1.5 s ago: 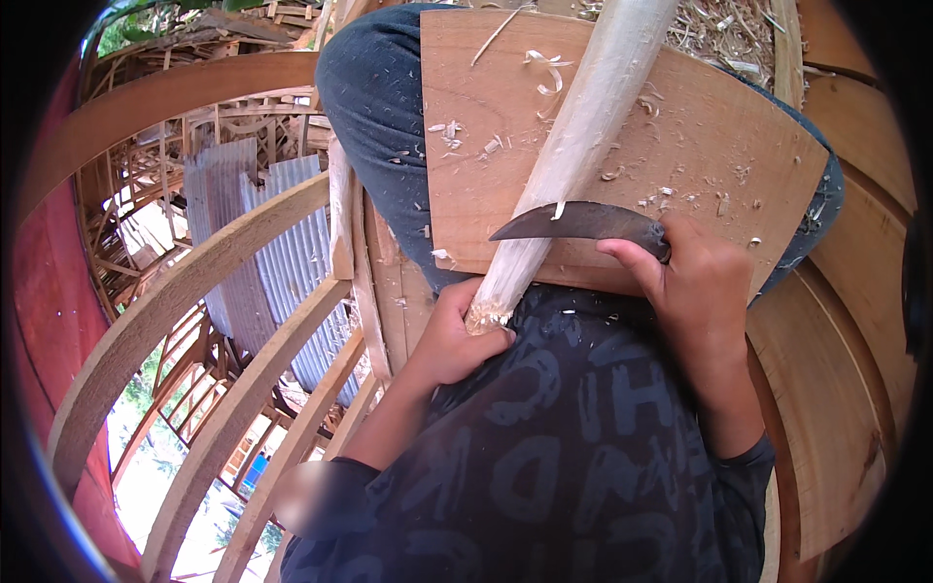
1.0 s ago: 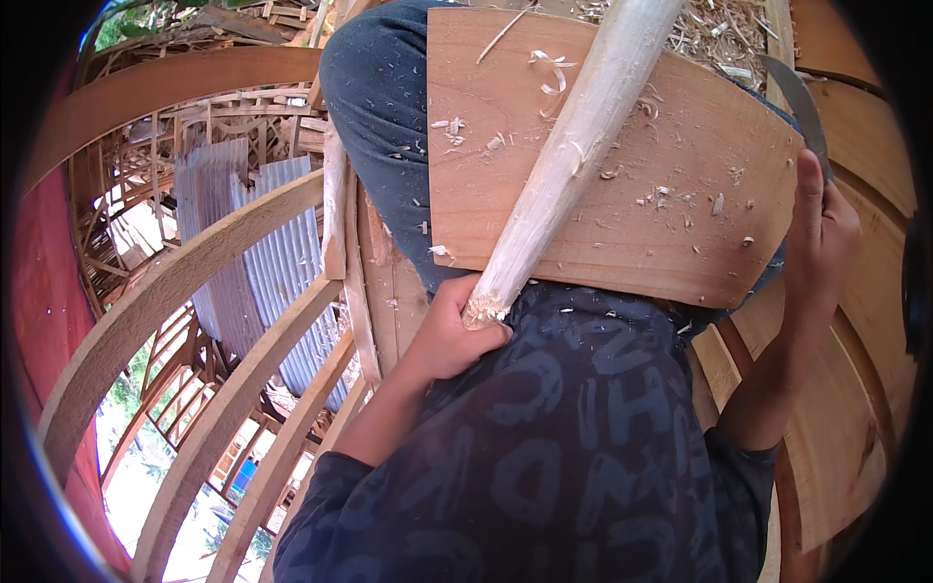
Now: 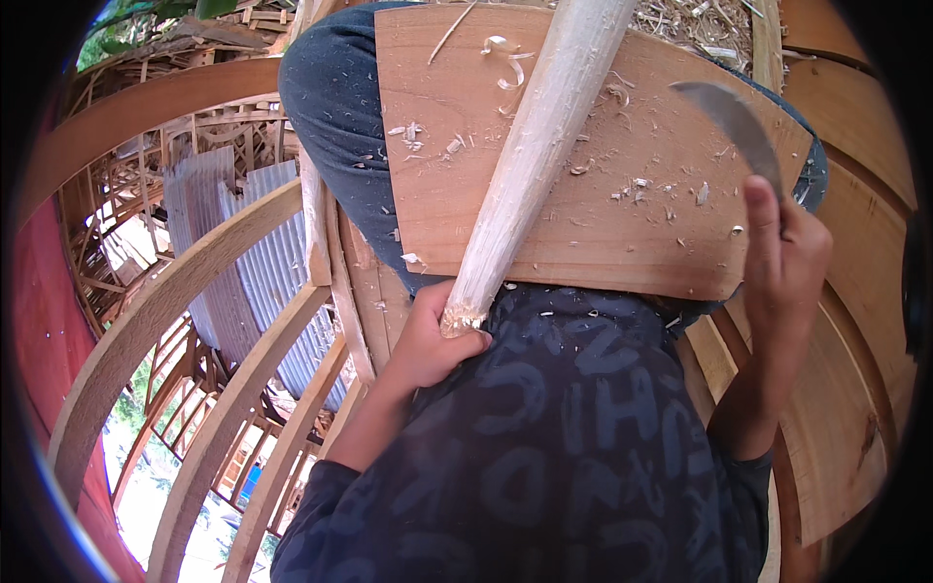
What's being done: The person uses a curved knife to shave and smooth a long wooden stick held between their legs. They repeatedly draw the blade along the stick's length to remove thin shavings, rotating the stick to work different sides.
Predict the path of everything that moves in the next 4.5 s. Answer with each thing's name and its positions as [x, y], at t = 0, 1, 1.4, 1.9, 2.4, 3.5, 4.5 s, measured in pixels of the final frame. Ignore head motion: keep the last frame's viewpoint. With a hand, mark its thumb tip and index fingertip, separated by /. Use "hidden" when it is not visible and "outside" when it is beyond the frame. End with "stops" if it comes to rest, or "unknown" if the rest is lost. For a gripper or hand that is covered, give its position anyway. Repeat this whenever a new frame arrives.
curved knife: [748, 134] [667, 141] [581, 186] [662, 148] [580, 146] [605, 95] [583, 108]
long pale wooden stick: [534, 154] [533, 157] [538, 156] [558, 155] [551, 159] [548, 153] [563, 132]
left hand: [487, 341]/[484, 310] [492, 343]/[492, 317] [492, 348]/[490, 315] [496, 343]/[494, 311] [493, 347]/[495, 307] [496, 337]/[502, 309] [495, 337]/[503, 303]
right hand: [736, 179]/[752, 227] [678, 188]/[713, 225] [590, 211]/[670, 220] [649, 179]/[707, 216] [589, 182]/[671, 200] [617, 147]/[680, 179] [589, 152]/[672, 177]

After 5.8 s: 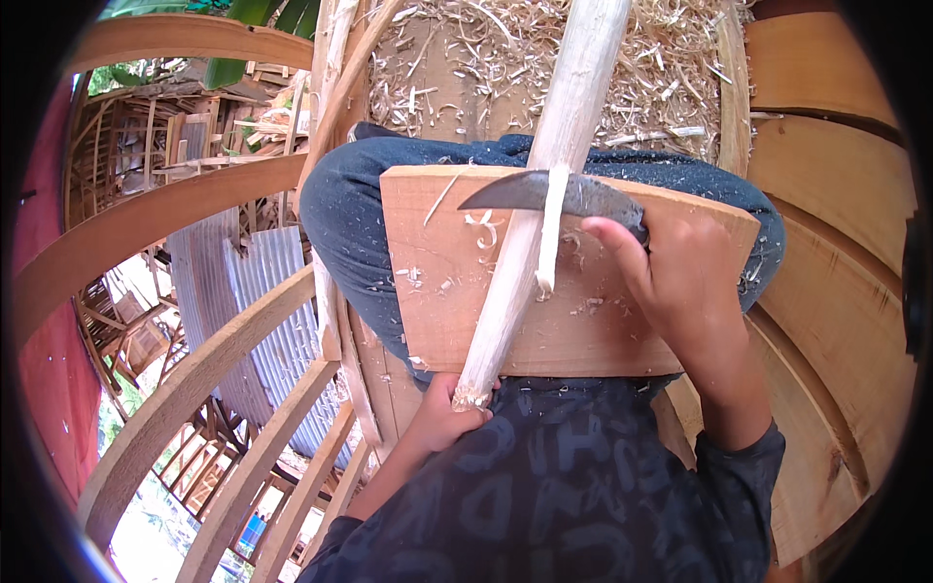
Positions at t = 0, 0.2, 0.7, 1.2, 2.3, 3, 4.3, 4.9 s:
curved knife: [569, 194] [585, 207] [568, 223] [537, 290] [537, 266] [577, 232] [691, 241] [553, 318]
long pale wooden stick: [541, 200] [544, 192] [541, 187] [550, 189] [552, 187] [555, 181] [558, 216] [554, 237]
right hand: [592, 224]/[648, 243] [626, 269]/[641, 275] [595, 286]/[618, 266] [594, 327]/[601, 308] [597, 321]/[596, 284] [627, 309]/[627, 286] [667, 285]/[687, 311] [568, 346]/[614, 346]

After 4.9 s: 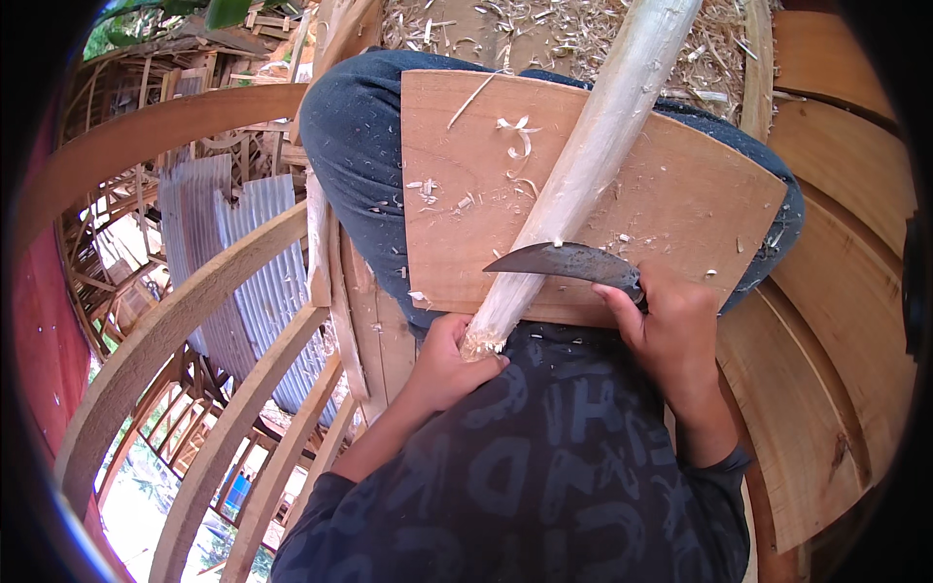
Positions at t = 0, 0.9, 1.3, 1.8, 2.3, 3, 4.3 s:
curved knife: [577, 261] [721, 173] [571, 276] [746, 211] [670, 183] [620, 238] [575, 279]
long pale wooden stick: [577, 178] [572, 188] [571, 202] [574, 203] [570, 203] [586, 200] [579, 202]
left hand: [505, 359]/[497, 338] [505, 362]/[496, 341] [511, 368]/[499, 351] [509, 370]/[503, 348] [502, 382]/[516, 344] [508, 379]/[509, 339] [511, 373]/[507, 350]
right hand: [594, 293]/[641, 299] [716, 220]/[728, 256] [593, 308]/[647, 311] [728, 250]/[740, 279] [666, 233]/[707, 253] [632, 269]/[688, 284] [595, 307]/[649, 315]

